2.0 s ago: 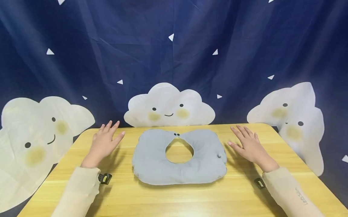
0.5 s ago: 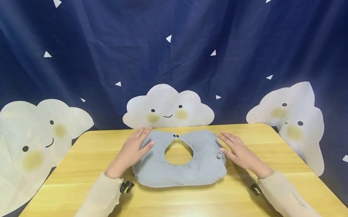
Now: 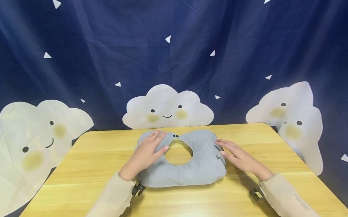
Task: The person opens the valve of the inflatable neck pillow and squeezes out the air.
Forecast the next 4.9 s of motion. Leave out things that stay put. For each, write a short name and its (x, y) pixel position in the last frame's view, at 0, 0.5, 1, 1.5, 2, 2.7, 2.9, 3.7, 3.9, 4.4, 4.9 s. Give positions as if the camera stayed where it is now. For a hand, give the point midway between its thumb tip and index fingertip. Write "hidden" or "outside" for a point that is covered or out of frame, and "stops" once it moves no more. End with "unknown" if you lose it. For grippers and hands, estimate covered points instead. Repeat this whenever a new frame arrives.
left hand: (166, 140) (182, 143) (197, 147) (209, 152) (217, 158) (218, 157) (218, 158) stops
right hand: (218, 148) (220, 154) (219, 155) (220, 155) (221, 157) (221, 156) (220, 157) (220, 157) (219, 157) (216, 157) (215, 157)

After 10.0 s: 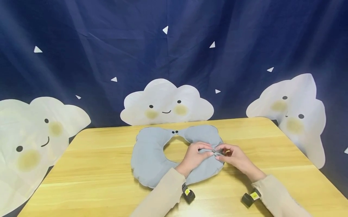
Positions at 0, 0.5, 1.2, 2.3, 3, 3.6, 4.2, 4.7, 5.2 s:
left hand: (213, 152) (213, 152) (209, 153) (207, 155) (206, 152) (180, 139) (149, 131) (154, 133) (155, 135)

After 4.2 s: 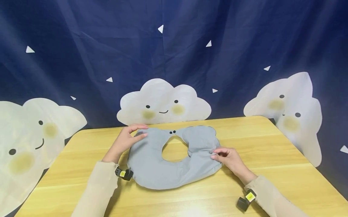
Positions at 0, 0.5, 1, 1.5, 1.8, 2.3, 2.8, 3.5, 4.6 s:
left hand: (146, 132) (150, 133) (153, 136) (154, 138) (154, 139) (155, 141) stops

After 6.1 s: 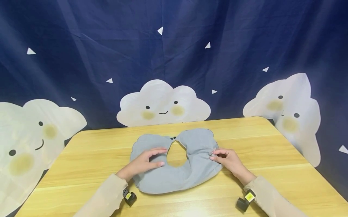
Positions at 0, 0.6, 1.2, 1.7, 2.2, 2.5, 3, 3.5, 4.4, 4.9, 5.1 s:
left hand: (164, 158) (165, 167) (166, 168) (167, 172) (169, 175) (169, 175) (175, 172) (187, 174) (189, 175) (199, 156) (201, 157)

